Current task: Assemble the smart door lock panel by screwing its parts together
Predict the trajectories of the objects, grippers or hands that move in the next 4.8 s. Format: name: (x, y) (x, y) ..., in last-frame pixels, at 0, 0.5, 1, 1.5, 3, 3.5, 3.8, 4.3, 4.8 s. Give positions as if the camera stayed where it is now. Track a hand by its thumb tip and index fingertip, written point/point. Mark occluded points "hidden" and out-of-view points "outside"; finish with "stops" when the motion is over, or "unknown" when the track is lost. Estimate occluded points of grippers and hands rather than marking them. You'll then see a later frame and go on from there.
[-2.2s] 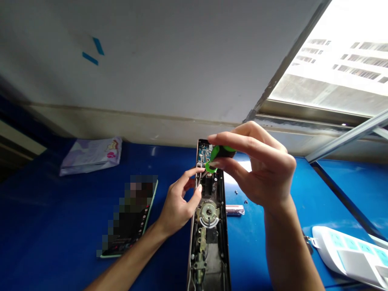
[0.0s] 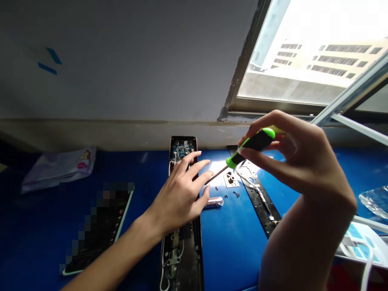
green and black screwdriver: (246, 151) (231, 159) (237, 152) (228, 146) (185, 155) (181, 159) (178, 162) (175, 164) (182, 159)
small black screw: hidden (219, 186) (220, 184) (189, 190) (174, 196) (174, 197) stops
left hand: (206, 185)/(216, 175) (218, 199)/(221, 196) (214, 190)/(217, 185) (177, 198)/(183, 188) (174, 195)/(175, 196) (175, 198)/(176, 200) (176, 198)/(175, 200) (175, 198)/(176, 200) (174, 196)/(172, 198)
right hand: (240, 158)/(245, 144) (229, 161)/(231, 156) (233, 154)/(233, 145) (223, 150)/(242, 121) (187, 169)/(193, 130) (186, 171)/(189, 131) (184, 178)/(182, 137) (183, 179)/(176, 138) (178, 174)/(189, 133)

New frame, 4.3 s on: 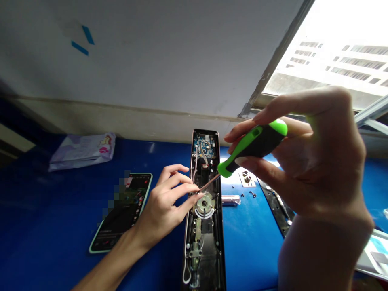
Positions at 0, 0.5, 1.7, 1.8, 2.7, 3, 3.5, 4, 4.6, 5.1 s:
green and black screwdriver: (242, 153) (242, 148) (238, 160) (238, 159) (215, 155) (211, 156) (211, 146) (211, 148) (223, 155) (222, 151)
left hand: (198, 190)/(200, 193) (197, 188)/(197, 190) (201, 194)/(197, 197) (200, 193)/(198, 196) (198, 188)/(199, 177) (198, 188)/(200, 176) (201, 188)/(197, 163) (201, 190)/(200, 167) (201, 190)/(201, 169) (200, 189)/(201, 170)
right hand: (238, 171)/(270, 121) (229, 164)/(264, 119) (228, 179)/(246, 130) (225, 175)/(243, 127) (213, 167)/(197, 138) (208, 169)/(192, 145) (222, 150)/(203, 104) (228, 143)/(212, 109) (222, 149)/(221, 126) (218, 149)/(217, 121)

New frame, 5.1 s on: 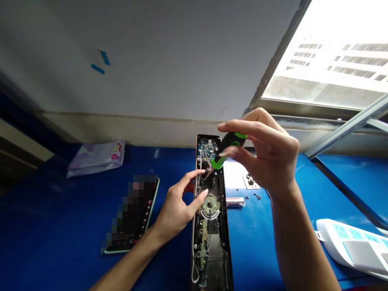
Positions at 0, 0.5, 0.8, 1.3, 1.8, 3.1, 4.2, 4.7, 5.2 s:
green and black screwdriver: (224, 154) (221, 151) (227, 154) (225, 153) (217, 153) (219, 166) (250, 161) (284, 149) (267, 146)
small black screw: (237, 190) (237, 190) (237, 190) (237, 190) (237, 190) (237, 190) (237, 190) (269, 190) (218, 188)
left hand: (205, 191)/(205, 173) (206, 191)/(205, 173) (206, 191)/(206, 173) (206, 190)/(205, 173) (205, 191)/(205, 173) (202, 189)/(200, 175) (234, 192)/(236, 187) (217, 195)/(224, 182) (212, 193)/(215, 189)
right hand: (220, 152)/(218, 129) (232, 143)/(217, 122) (222, 153)/(223, 132) (230, 147)/(221, 128) (222, 152)/(202, 131) (216, 172)/(201, 157) (245, 164)/(244, 153) (274, 147)/(281, 130) (258, 147)/(273, 121)

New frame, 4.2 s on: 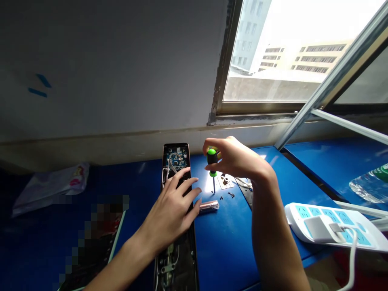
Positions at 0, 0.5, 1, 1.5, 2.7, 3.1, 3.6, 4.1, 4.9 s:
green and black screwdriver: (212, 165) (217, 153) (188, 155) (184, 155) (175, 163) (170, 165) (163, 169) (165, 165) (180, 162)
small black screw: (214, 193) (202, 195) (183, 197) (178, 197) (183, 200) (182, 201) (180, 203) (171, 204) (183, 190)
left hand: (199, 198)/(203, 192) (181, 204)/(186, 191) (177, 204)/(178, 200) (172, 199)/(173, 200) (177, 205)/(179, 200) (177, 205)/(180, 200) (176, 204)/(179, 200) (176, 204)/(177, 196) (183, 209)/(182, 183)
right hand: (208, 168)/(205, 158) (210, 152)/(212, 137) (182, 157)/(188, 132) (177, 157)/(183, 127) (170, 170)/(170, 144) (168, 173)/(163, 152) (155, 178)/(154, 155) (166, 174)/(147, 141) (181, 170)/(161, 142)

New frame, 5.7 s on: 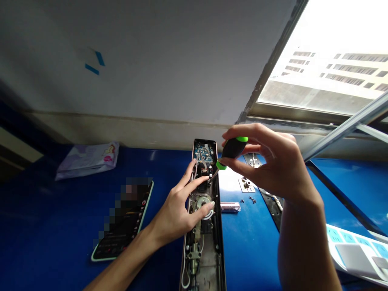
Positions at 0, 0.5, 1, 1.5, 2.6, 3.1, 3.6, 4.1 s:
right hand: (222, 162)/(217, 141) (220, 153)/(221, 132) (227, 146)/(224, 129) (235, 141)/(223, 124) (223, 152)/(224, 136) (231, 143)/(223, 127) (235, 141)/(219, 123) (229, 150)/(217, 132)

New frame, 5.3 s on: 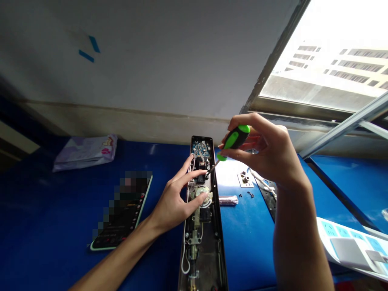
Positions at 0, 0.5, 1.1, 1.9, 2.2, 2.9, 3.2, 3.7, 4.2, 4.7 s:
green and black screwdriver: (230, 145) (232, 150) (232, 149) (237, 144) (231, 146) (235, 140) (238, 138) (236, 134) (242, 147) (233, 191)
long black door lock panel: (202, 216) (203, 216) (204, 216) (205, 215) (205, 216) (204, 213) (200, 207) (199, 190) (198, 191) (199, 194)
left hand: (207, 193)/(207, 173) (207, 195)/(207, 173) (206, 194)/(208, 173) (208, 196)/(209, 174) (207, 194)/(209, 173) (208, 194)/(209, 170) (207, 190)/(207, 168) (205, 176)/(204, 158) (204, 190)/(197, 156) (204, 193)/(198, 158)
right hand: (221, 155)/(225, 135) (223, 160)/(227, 146) (221, 157)/(227, 146) (222, 153)/(232, 137) (219, 156)/(227, 140) (223, 149)/(235, 132) (224, 143)/(235, 127) (230, 139)/(234, 124) (234, 153)/(243, 146) (231, 193)/(235, 191)

